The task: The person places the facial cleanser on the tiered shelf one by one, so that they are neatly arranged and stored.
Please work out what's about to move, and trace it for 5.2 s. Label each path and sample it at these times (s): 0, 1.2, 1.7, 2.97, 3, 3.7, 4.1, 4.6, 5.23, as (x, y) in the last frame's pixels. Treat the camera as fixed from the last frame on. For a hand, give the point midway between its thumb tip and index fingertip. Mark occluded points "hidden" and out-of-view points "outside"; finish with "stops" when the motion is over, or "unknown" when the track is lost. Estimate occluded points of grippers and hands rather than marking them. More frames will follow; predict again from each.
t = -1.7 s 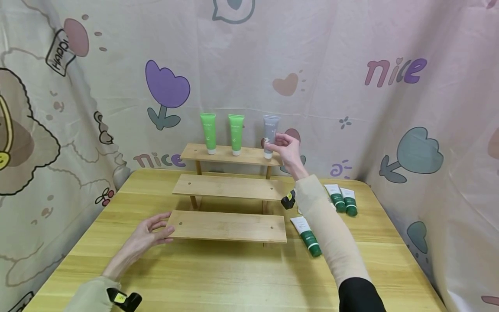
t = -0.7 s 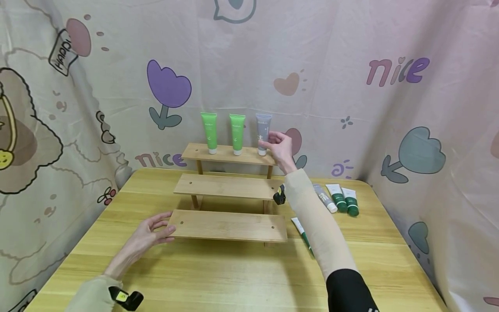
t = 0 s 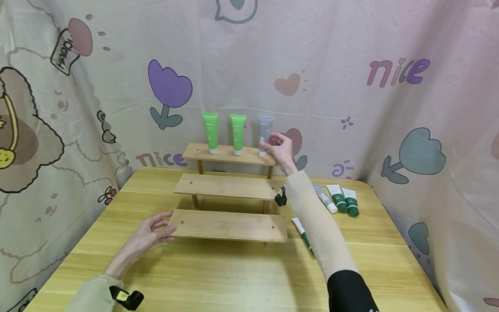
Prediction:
light green cleanser tube: hidden (320, 232) (320, 232) (324, 232) (324, 232) (327, 232) (326, 232) (326, 230) (325, 224)
right hand: (258, 139) (304, 197) (315, 223) (325, 231) (325, 231) (327, 232) (326, 232) (327, 233) (327, 227)

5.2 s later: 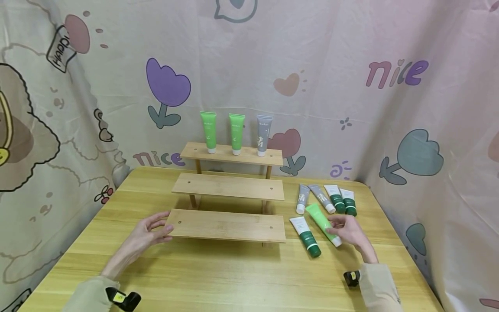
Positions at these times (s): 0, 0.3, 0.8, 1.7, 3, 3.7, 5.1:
light green cleanser tube: (324, 224) (323, 218) (321, 207) (310, 191) (272, 168) (251, 161) (216, 161)
right hand: (325, 228) (324, 223) (321, 212) (308, 197) (267, 172) (244, 165) (210, 165)

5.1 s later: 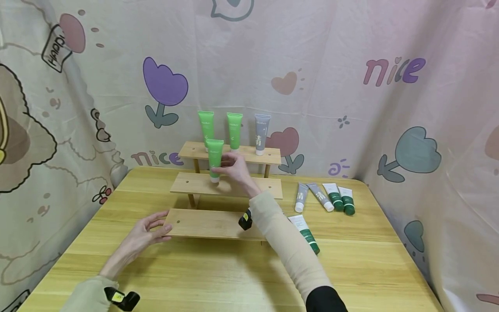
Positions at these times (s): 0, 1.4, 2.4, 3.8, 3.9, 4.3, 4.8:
light green cleanser tube: (214, 160) (203, 163) stops
right hand: (208, 165) (195, 166) (197, 166) (301, 219) (302, 223) (303, 231) (302, 232)

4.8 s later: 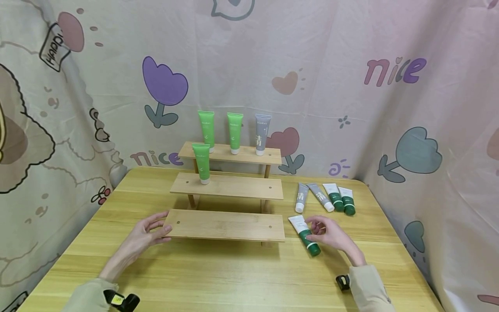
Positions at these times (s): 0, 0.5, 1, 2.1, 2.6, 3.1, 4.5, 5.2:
white and dark green cleanser tube: (305, 235) (305, 234) (306, 235) (306, 230) (306, 224) (307, 216) (294, 191) (285, 181)
right hand: (302, 233) (307, 235) (309, 239) (308, 236) (310, 229) (308, 223) (293, 196) (282, 186)

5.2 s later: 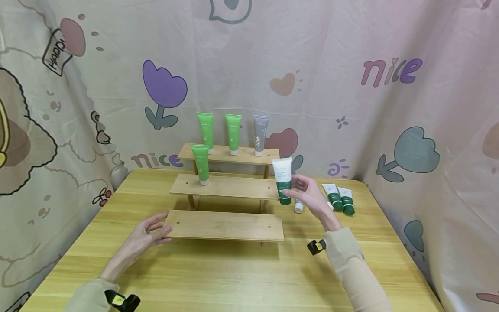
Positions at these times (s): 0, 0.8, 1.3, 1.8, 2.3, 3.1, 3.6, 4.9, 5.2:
white and dark green cleanser tube: (283, 181) (265, 172) (252, 169) (242, 168) (237, 168) (231, 169) stops
right hand: (281, 186) (261, 177) (247, 174) (236, 173) (231, 173) (226, 173) (226, 173) (273, 179) (289, 188)

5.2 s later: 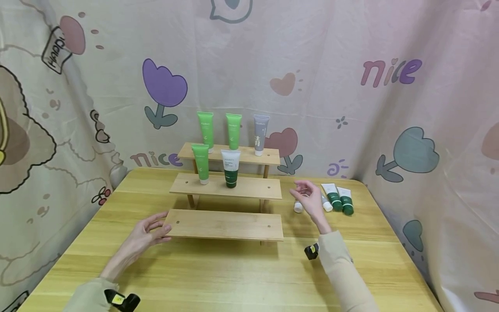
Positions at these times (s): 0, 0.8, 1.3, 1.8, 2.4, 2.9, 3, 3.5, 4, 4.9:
gray cleanser tube with white cap: (299, 203) (299, 203) (299, 199) (300, 200) (304, 206) (311, 211) stops
right hand: (289, 188) (296, 199) (296, 200) (297, 202) (303, 208) (310, 215) (311, 216) (313, 219) stops

